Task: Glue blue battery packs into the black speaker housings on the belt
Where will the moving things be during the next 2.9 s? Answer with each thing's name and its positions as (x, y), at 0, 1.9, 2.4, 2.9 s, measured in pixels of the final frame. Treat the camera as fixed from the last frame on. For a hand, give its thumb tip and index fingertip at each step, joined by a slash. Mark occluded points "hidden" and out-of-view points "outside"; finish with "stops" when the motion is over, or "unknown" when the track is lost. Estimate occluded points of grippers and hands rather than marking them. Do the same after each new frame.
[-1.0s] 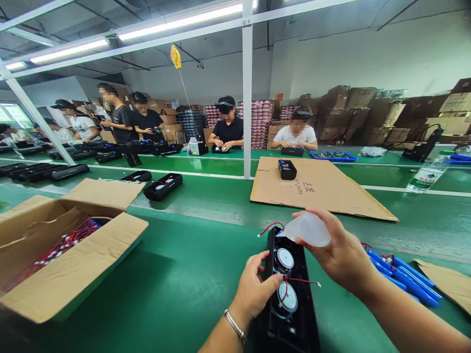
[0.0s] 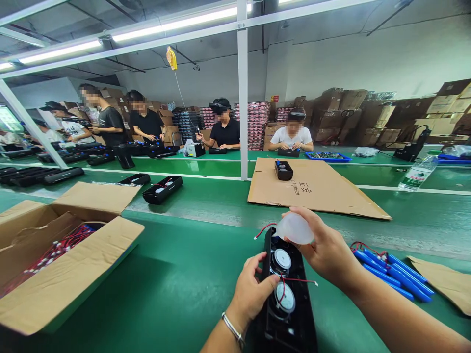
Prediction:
translucent glue squeeze bottle: (295, 228) outside outside outside
black speaker housing: (288, 289) (265, 278) (284, 214) (309, 168)
left hand: (275, 278)/(267, 255) (278, 314)/(284, 316) (299, 222)/(303, 223) unknown
right hand: (295, 233)/(291, 211) outside outside outside

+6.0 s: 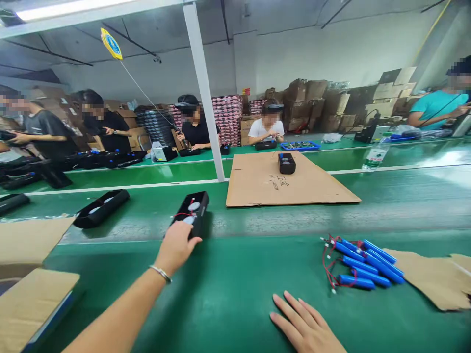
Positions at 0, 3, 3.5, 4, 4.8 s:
black speaker housing: (190, 215) (290, 325) (290, 325) (290, 325) (290, 334)
blue battery pack with wires: hidden (351, 297) (353, 302) (358, 306) (268, 257)
right hand: outside/(271, 322) (358, 310)/(344, 291) (355, 311)/(345, 301) (353, 307)/(349, 289) (271, 258)/(265, 248)

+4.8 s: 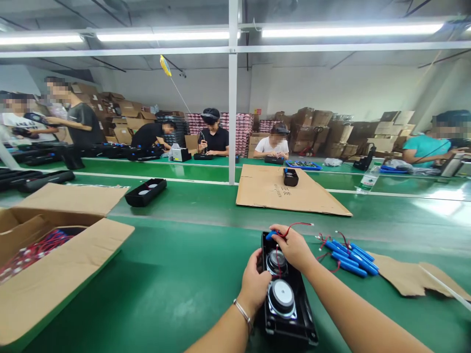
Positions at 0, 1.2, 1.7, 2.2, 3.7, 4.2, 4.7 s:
translucent glue squeeze bottle: (456, 295) (456, 295) (456, 295) (396, 249) (273, 228) (271, 228) (280, 230)
black speaker housing: (285, 289) (289, 284) (290, 285) (292, 282) (284, 284) (282, 285) (278, 282)
blue battery pack with wires: (272, 235) (277, 230) (280, 235) (279, 234) hidden hidden (262, 237)
left hand: (271, 275)/(265, 250) (275, 270)/(268, 249) (273, 274)/(268, 250) (273, 261)/(270, 250) (271, 265)/(267, 251) stops
right hand: (275, 235)/(270, 229) (319, 248)/(311, 245) unknown

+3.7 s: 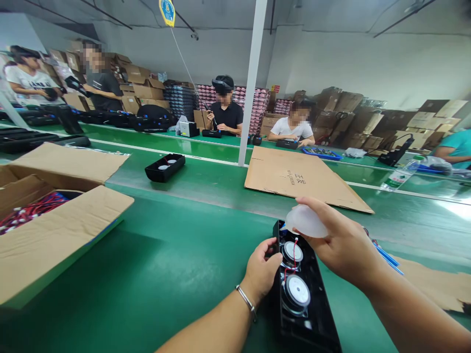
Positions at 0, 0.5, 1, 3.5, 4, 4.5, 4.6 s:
black speaker housing: (302, 284) (301, 285) (298, 283) (277, 223) (284, 157) stops
blue battery pack with wires: hidden hidden (281, 228) (269, 195) (288, 153) stops
left hand: (281, 256)/(277, 240) (281, 255)/(276, 239) (280, 255)/(277, 243) (260, 239)/(256, 233) unknown
right hand: (308, 226)/(300, 200) (304, 224)/(295, 199) (312, 229)/(307, 203) (289, 251)/(282, 244) (258, 193)/(254, 185) (247, 236)/(242, 225) (245, 235)/(243, 223)

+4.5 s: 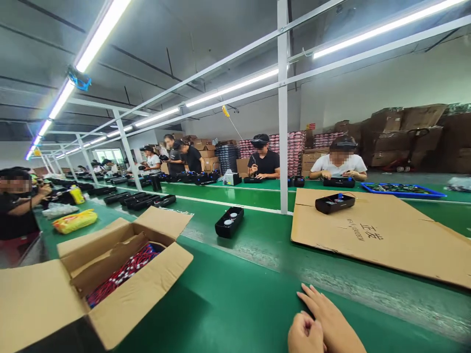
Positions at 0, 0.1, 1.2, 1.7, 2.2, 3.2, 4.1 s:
black speaker housing: (230, 222) (230, 222) (290, 249) (320, 302) outside outside outside
left hand: (315, 322)/(316, 326) (304, 308)/(303, 305) (276, 272)/(273, 266) unknown
right hand: (307, 314)/(298, 296) (304, 313)/(299, 292) (312, 301)/(309, 284) unknown

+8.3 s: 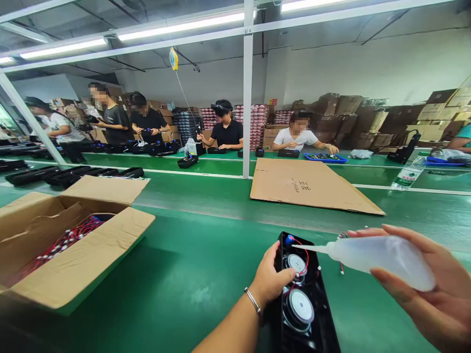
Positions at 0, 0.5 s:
translucent glue squeeze bottle: (383, 259) (321, 228)
right hand: (371, 263)/(376, 230) (315, 235)/(313, 208)

